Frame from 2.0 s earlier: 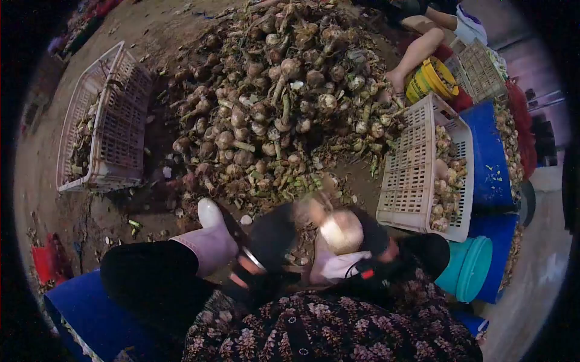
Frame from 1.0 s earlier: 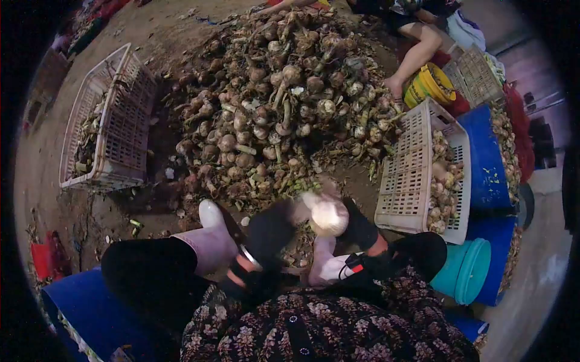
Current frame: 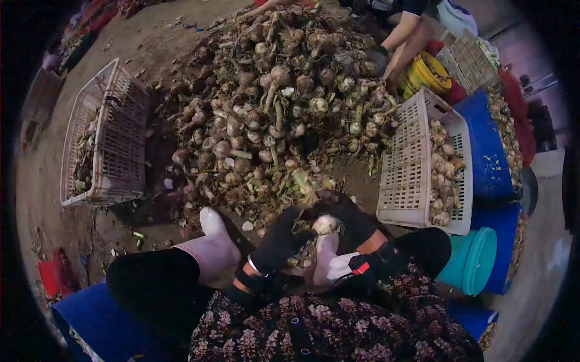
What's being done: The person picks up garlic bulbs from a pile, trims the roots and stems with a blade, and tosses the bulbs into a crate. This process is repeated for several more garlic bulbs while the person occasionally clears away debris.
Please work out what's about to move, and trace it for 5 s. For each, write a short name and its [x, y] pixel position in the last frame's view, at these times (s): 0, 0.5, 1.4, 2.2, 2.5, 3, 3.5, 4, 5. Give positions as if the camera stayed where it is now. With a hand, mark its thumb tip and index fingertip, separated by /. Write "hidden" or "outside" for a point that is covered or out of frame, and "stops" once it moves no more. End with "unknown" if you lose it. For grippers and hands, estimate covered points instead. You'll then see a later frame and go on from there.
wide metal trimming blade: [307, 211] [305, 208] [292, 200] [296, 199] [314, 204] [327, 222] [256, 190] [300, 185] [301, 195]
garlic bulb: hidden hidden hidden [350, 170] [327, 170] [315, 209] [339, 226] [351, 191] [470, 156]
left hand: [310, 233]/[308, 211] [301, 225]/[300, 214] [305, 224]/[302, 218] [306, 222]/[302, 215] [307, 216]/[301, 204] [298, 233]/[297, 225] [264, 208]/[256, 201] [319, 229]/[312, 228] [313, 223]/[311, 225]
right hand: [317, 209]/[310, 201] [319, 224]/[318, 203] [386, 152]/[391, 141] [346, 176]/[355, 169] [322, 181]/[320, 170] [316, 225]/[308, 213] [332, 248]/[329, 210] [341, 203]/[352, 177] [460, 151]/[451, 139]

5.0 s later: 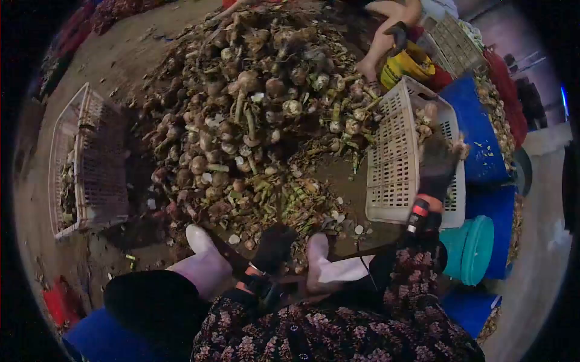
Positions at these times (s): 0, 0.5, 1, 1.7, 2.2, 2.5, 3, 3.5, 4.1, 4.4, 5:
wide metal trimming blade: [280, 208] [273, 208] [282, 211] [306, 236] [317, 252] [299, 237] [247, 220] [257, 241] [227, 230] [235, 261] [181, 271]
garlic bulb: hidden hidden [334, 171] [292, 217] [303, 234] [312, 243] [333, 217] [327, 248] [447, 176] hidden hidden
left hand: [295, 236]/[294, 238] [290, 233]/[285, 235] [293, 235]/[290, 228] [272, 253]/[269, 246] [283, 259]/[282, 249] [273, 249]/[270, 238] [275, 252]/[274, 253] [285, 291]/[283, 283] [272, 272]/[268, 270] [267, 288]/[265, 291] [222, 297]/[226, 294]
right hand: [449, 146]/[439, 133] [355, 149]/[362, 147] [335, 177]/[342, 169] [310, 243]/[300, 223] [313, 255]/[300, 226] [312, 268]/[298, 237] [336, 230]/[325, 204] [333, 230]/[319, 230] [438, 170]/[446, 150] [448, 181]/[452, 170] [220, 209]/[215, 185]

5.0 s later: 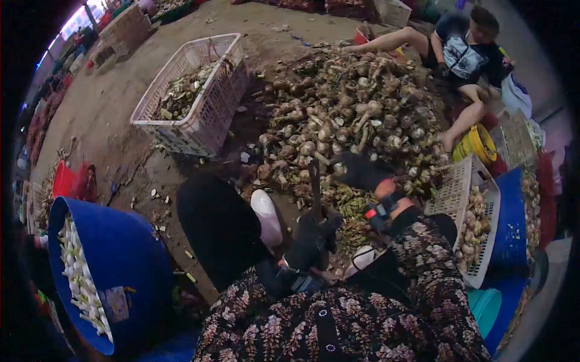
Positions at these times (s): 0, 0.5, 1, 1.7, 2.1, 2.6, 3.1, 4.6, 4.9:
wide metal trimming blade: [315, 186] [249, 192] [259, 190] [264, 195] [264, 197] [264, 197] [258, 195] [293, 172] [322, 190]
garlic bulb: [266, 140] [266, 140] [266, 140] [266, 140] [296, 150] [296, 148] hidden hidden hidden
garlic bulb: hidden hidden hidden hidden hidden hidden hidden [339, 173] [360, 191]
left hand: [340, 216]/[336, 220] [293, 199]/[291, 204] [291, 207]/[289, 212] [296, 212]/[294, 216] [293, 211]/[292, 216] [289, 209]/[288, 214] [289, 204]/[289, 209] [326, 194]/[322, 199] [350, 224]/[347, 215]
right hand: [334, 177]/[336, 160] [267, 161]/[262, 153] [318, 170]/[308, 161] [272, 157]/[268, 150] [309, 176]/[310, 175] [248, 169]/[246, 164] [294, 168]/[290, 161] [350, 185]/[350, 177] [381, 211]/[378, 208]

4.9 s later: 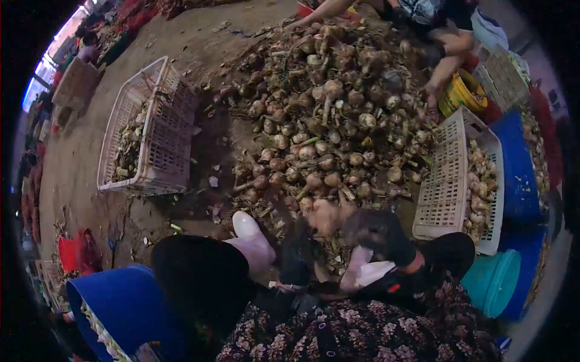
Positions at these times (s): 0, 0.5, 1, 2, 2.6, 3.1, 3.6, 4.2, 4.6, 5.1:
wide metal trimming blade: [286, 215] [317, 225] [363, 247] [366, 255] [336, 206] [357, 220] [377, 233] [348, 219] [339, 203] [348, 206]
garlic bulb: [324, 217] [351, 254] [379, 243] [366, 248] [378, 243] [372, 237] [389, 249] hidden hidden hidden
left hand: [327, 246]/[323, 235] [344, 238]/[335, 231] [356, 262]/[347, 253] [341, 264]/[342, 251] [348, 250]/[348, 233] [378, 253]/[376, 232] [367, 257]/[368, 241] [348, 248]/[352, 241] [354, 223]/[347, 225] [358, 221]/[350, 221]
right hand: [353, 239]/[351, 231] [364, 269]/[360, 237] [370, 255]/[368, 242] [363, 267]/[354, 246] [373, 256]/[375, 229] [379, 231]/[373, 220] [379, 251]/[386, 234] [505, 189]/[513, 183] [401, 190]/[402, 180] [391, 201]/[398, 196]

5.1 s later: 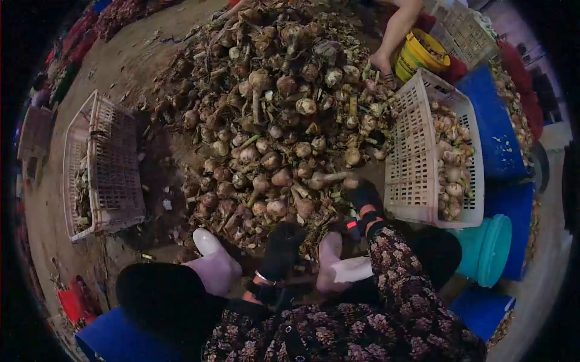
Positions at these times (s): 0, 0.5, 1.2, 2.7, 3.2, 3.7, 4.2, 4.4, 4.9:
wide metal trimming blade: [292, 215] [321, 241] [326, 271] [304, 253] [285, 226] [272, 216] [298, 212] [311, 226] [319, 259]
garlic bulb: [351, 184] [326, 216] [322, 258] [330, 254] [439, 200] hidden hidden hidden hidden
garlic bulb: [317, 182] [317, 182] [317, 182] [317, 182] [317, 182] [326, 176] [312, 185] [306, 214] [313, 253]
left hand: [304, 231]/[298, 230] [306, 261]/[294, 247] [301, 273]/[299, 254] [309, 273]/[305, 256] [291, 240]/[285, 235] [290, 234]/[284, 232] [300, 236]/[291, 225] [300, 249]/[290, 233] [292, 268]/[288, 247]
right hand: [352, 188]/[360, 180] [323, 231]/[321, 215] [325, 278]/[312, 275] [320, 251]/[316, 238] [428, 194]/[435, 173] [337, 180]/[334, 162] [313, 196]/[310, 179] [314, 225]/[308, 210] [313, 264]/[305, 254]

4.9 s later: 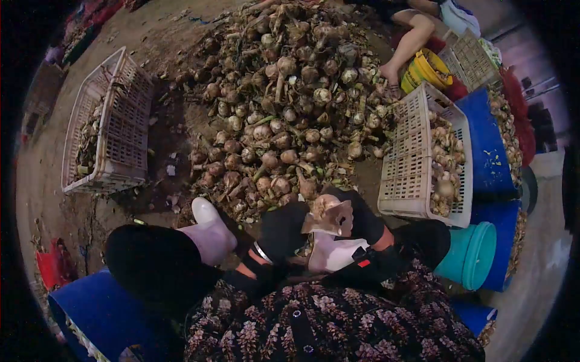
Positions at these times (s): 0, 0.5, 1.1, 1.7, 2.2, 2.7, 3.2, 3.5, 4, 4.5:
wide metal trimming blade: [328, 220] [293, 172] [340, 217] [272, 159] [286, 169] [313, 200] hidden hidden hidden [307, 182]
garlic bulb: [326, 207] [348, 203] [332, 205] [358, 207] [321, 214] [335, 217] [424, 174] hidden hidden hidden
garlic bulb: [355, 150] [355, 150] [355, 150] [355, 150] [355, 150] [355, 150] [355, 150] [355, 150] [355, 148] [313, 159]
left hand: [301, 227]/[299, 207] [306, 201]/[308, 209] [318, 236]/[314, 216] [288, 197]/[282, 190] [316, 217]/[318, 203] [315, 222]/[310, 205] [279, 216]/[285, 208] [294, 207]/[297, 200] [291, 199]/[289, 194] [302, 194]/[295, 187]
right hand: [324, 220]/[316, 213] [334, 214]/[337, 189] [333, 222]/[335, 214] [340, 222]/[339, 195] [338, 193]/[341, 174] [323, 214]/[330, 196] [376, 191]/[383, 177] [440, 141]/[444, 129] [354, 162]/[358, 152] [314, 165]/[323, 147]

